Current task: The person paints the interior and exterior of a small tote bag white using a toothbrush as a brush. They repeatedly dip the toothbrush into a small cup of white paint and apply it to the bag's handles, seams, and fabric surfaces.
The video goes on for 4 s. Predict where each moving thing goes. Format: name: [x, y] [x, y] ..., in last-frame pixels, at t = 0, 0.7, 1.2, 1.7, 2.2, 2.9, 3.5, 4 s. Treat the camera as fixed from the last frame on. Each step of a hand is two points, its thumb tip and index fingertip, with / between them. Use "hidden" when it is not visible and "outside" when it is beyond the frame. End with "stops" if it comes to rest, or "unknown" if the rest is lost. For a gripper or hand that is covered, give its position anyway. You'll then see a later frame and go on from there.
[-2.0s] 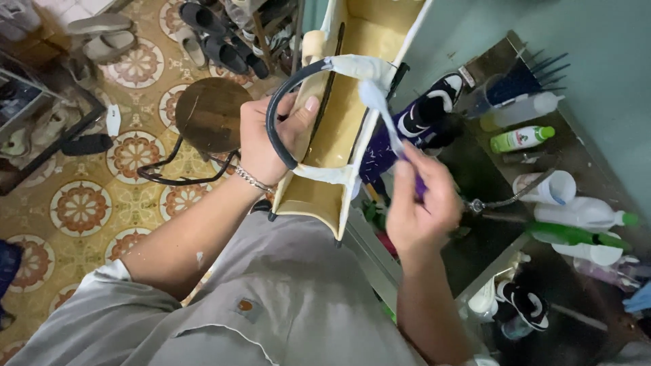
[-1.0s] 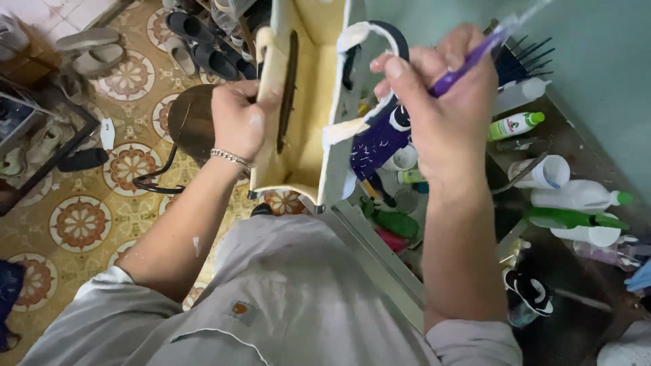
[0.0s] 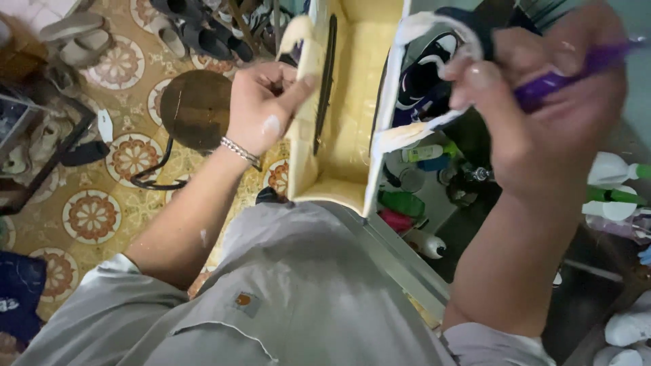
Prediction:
small cream tote bag with dark handles: [346, 107] [352, 118] [309, 132] [209, 120] [208, 136] [223, 127] [249, 123] [248, 116]
purple toothbrush: [580, 69] [526, 54] [460, 61] [390, 152] [375, 154] [343, 159] [262, 116] hidden
left hand: [315, 73]/[293, 98] [306, 120]/[309, 125] [267, 148]/[260, 136] [185, 149]/[201, 140] [182, 161]/[186, 159] [213, 158]/[217, 157] [230, 154]/[230, 166] [229, 162]/[227, 177]
right hand: [480, 52]/[534, 58] [446, 50]/[476, 50] [419, 59]/[427, 39] [384, 162]/[384, 168] [351, 181]/[350, 174] [362, 175]/[358, 167] [287, 129]/[277, 119] [304, 118]/[296, 112]

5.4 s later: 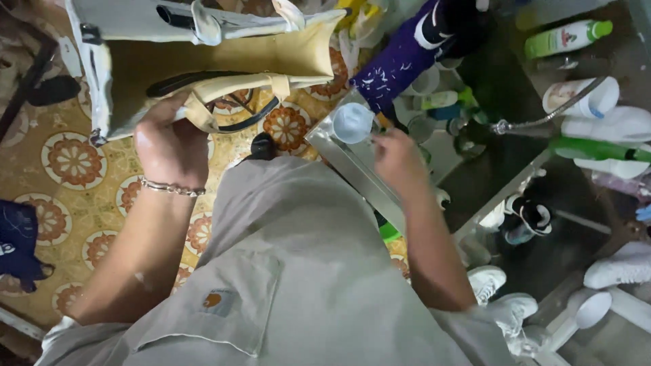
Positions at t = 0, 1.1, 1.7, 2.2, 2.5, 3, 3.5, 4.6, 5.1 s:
small cream tote bag with dark handles: [203, 66] [249, 40] [272, 42] [255, 34] [256, 42] [267, 41] [266, 39] [226, 50] [239, 46]
purple toothbrush: [374, 134] [405, 135] [345, 127] [332, 116] [348, 122] [325, 144] [333, 155] hidden [374, 136]
left hand: [192, 97]/[194, 88] [231, 76]/[251, 73] [260, 95]/[275, 92] [250, 94]/[266, 97] [246, 89]/[271, 94] [243, 77]/[288, 85] [247, 85]/[283, 93] [200, 79]/[240, 63] [196, 85]/[245, 71]
right hand: [381, 154]/[377, 147] [411, 157]/[407, 143] [348, 142]/[337, 135] [339, 142]/[332, 143] [347, 139]/[341, 145] [339, 159]/[331, 161] [341, 163]/[336, 166] [368, 143]/[361, 139] [377, 141]/[374, 137]

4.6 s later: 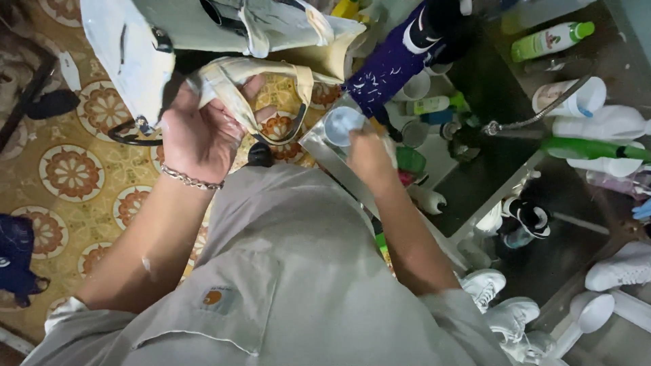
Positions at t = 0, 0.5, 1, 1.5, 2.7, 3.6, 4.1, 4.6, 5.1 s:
small cream tote bag with dark handles: [214, 51] [226, 47] [270, 37] [274, 30] [234, 33] [218, 93] [183, 82] [106, 68] [169, 46]
purple toothbrush: hidden [365, 136] [352, 118] [334, 128] [355, 108] outside outside [376, 138] [371, 116]
left hand: [189, 79]/[228, 63] [185, 85]/[233, 71] [237, 84]/[267, 73] [247, 80]/[276, 70] [231, 66]/[252, 71] [72, 37]/outside outside outside outside
right hand: [359, 144]/[352, 140] [368, 141]/[365, 137] [354, 136]/[351, 128] [345, 148]/[342, 145] [298, 135]/[327, 113] outside outside [369, 138]/[370, 136] [359, 144]/[360, 150]

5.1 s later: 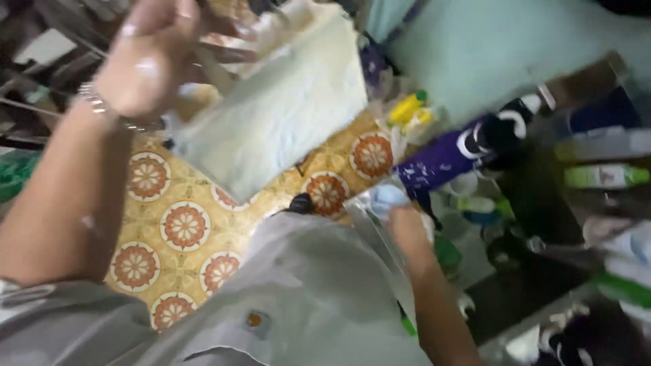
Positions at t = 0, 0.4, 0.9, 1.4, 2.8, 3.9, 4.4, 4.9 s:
small cream tote bag with dark handles: [270, 107] [270, 102] [282, 151] [259, 138] [287, 118] [348, 153] [343, 188] [359, 177]
purple toothbrush: [411, 196] [410, 176] [343, 59] [333, 52] hidden [447, 121] [466, 112] [452, 125]
left hand: [189, 23]/[193, 35] outside/[241, 4] outside outside [282, 20]/[244, 19] outside/[351, 32] [386, 37]/[339, 79] [376, 27]/[333, 79]
right hand: [394, 218]/[394, 224] [416, 191]/[418, 180] [347, 67]/[347, 60] [343, 61]/[339, 51] [391, 215]/[388, 216] [466, 133]/[474, 129] [495, 106]/[487, 111] [472, 118]/[472, 120]

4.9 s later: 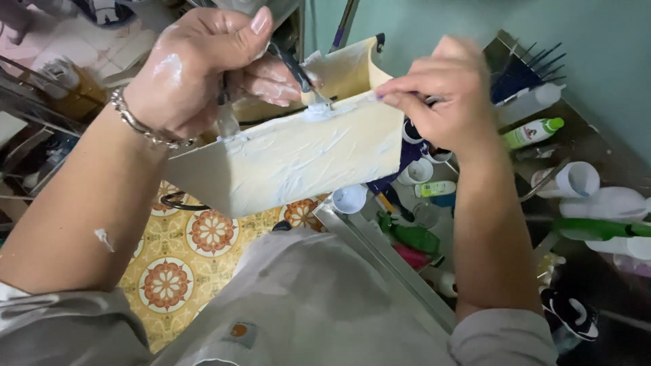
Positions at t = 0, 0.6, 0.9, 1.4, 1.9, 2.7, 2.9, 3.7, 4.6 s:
small cream tote bag with dark handles: [295, 142] [294, 143] [299, 145] [300, 113] [326, 122] [275, 132] [250, 139] [247, 140] [254, 147]
purple toothbrush: [371, 97] [446, 80] [399, 87] [438, 62] [441, 59] [407, 163] [376, 211] [373, 206] hidden
left hand: [271, 16]/[252, 64] [276, 38]/[268, 81] [304, 85]/[297, 102] [262, 174]/[242, 186] [291, 146]/[278, 115] [253, 105]/[229, 107] [205, 116]/[197, 124] [208, 107]/[200, 116] [205, 114]/[198, 119]
right hand: [385, 87]/[385, 89] [454, 98]/[445, 109] [363, 109]/[376, 121] [381, 97]/[406, 79] [378, 95]/[408, 78] [411, 182]/[405, 187] [380, 213]/[383, 212] [370, 203]/[371, 207] [355, 201]/[356, 207]

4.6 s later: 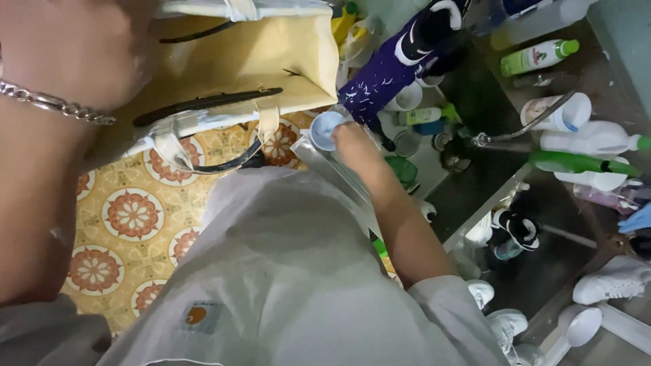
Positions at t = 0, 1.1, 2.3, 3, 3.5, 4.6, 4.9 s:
small cream tote bag with dark handles: [214, 76] [259, 81] [265, 102] [271, 89] [273, 84] [234, 75] [219, 72]
purple toothbrush: hidden [413, 94] [442, 86] [425, 95] [403, 105] [394, 122] [391, 126]
left hand: [131, 24]/[120, 32] [201, 29]/[194, 41] [201, 62]/[180, 65] [205, 35]/[198, 44] [205, 34]/[201, 37] unknown
right hand: [338, 137]/[339, 143] [426, 108]/[419, 97] [481, 76]/[462, 78] [457, 107]/[441, 102] [412, 108]/[409, 102] [330, 141]/[337, 150] [407, 137]/[402, 132]

